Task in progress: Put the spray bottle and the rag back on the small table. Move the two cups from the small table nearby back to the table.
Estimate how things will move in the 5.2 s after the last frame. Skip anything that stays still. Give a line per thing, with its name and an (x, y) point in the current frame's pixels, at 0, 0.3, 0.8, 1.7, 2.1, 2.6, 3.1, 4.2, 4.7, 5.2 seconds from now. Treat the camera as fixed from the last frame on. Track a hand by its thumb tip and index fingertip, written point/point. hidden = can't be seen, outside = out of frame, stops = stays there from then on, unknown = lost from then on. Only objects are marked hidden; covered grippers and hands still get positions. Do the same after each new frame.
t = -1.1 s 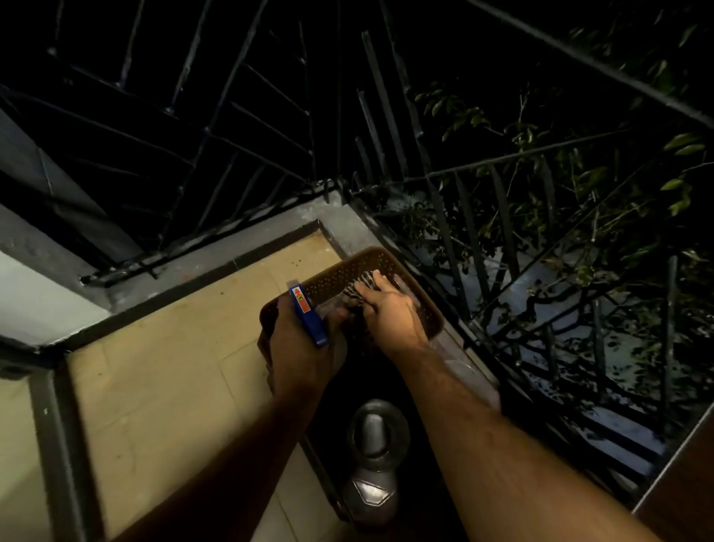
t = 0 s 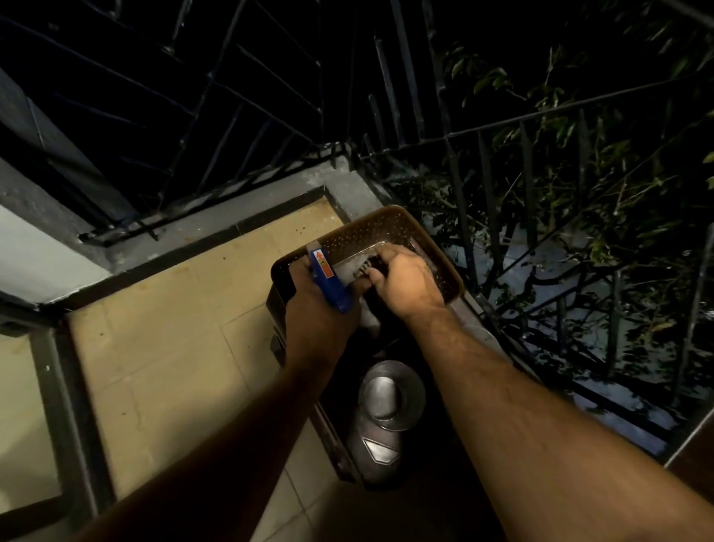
checkered rag: (369, 269) (377, 269) (394, 283) stops
patterned clear glass cup: (390, 396) (390, 396) (390, 396) (390, 396) (390, 396) (405, 386) (476, 364) hidden hidden hidden
clear glass cup: hidden hidden (471, 370) (471, 370) (480, 365) (494, 367) outside hidden hidden hidden
left hand: (364, 287)/(321, 258) (351, 298)/(312, 273) (347, 344)/(304, 300) (453, 413)/(374, 358) (449, 409)/(373, 360) (440, 396)/(382, 355) (532, 396)/(443, 310) unknown
right hand: (373, 266)/(380, 248) (382, 265)/(393, 244) (442, 293)/(462, 274) (436, 371)/(478, 317) (440, 374)/(479, 314) (451, 372)/(490, 313) (577, 381)/(654, 310) unknown

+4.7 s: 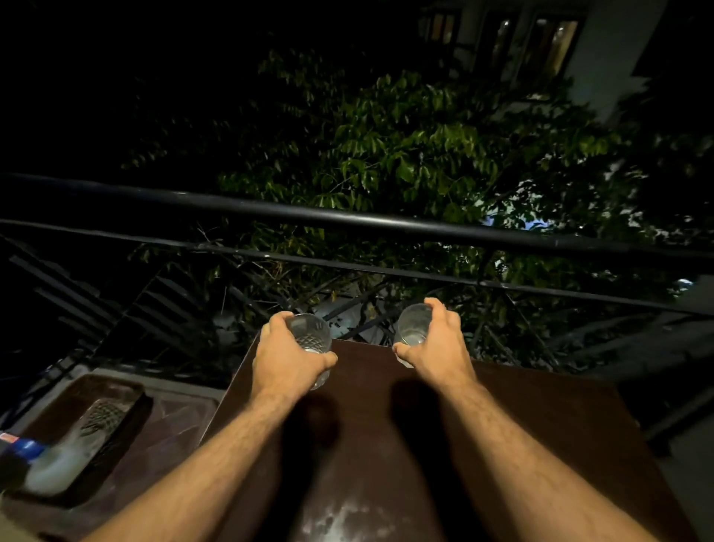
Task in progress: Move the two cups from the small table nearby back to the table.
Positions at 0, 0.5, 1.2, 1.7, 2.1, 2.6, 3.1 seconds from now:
patterned clear glass cup: (309, 341) (370, 363) (389, 415) (384, 435) (380, 451) (384, 459) (386, 461)
clear glass cup: (413, 330) (495, 370) (511, 436) (497, 458) (486, 472) (483, 477) (481, 476)
left hand: (335, 352)/(290, 312) (399, 382)/(357, 335) (418, 439)/(376, 387) (410, 464)/(375, 410) (404, 479)/(371, 424) (406, 489)/(375, 432) (408, 491)/(377, 435)
right hand: (394, 343)/(430, 296) (468, 380)/(510, 337) (479, 442)/(517, 400) (467, 469)/(504, 424) (457, 485)/(493, 439) (457, 491)/(491, 446) (455, 493)/(489, 445)

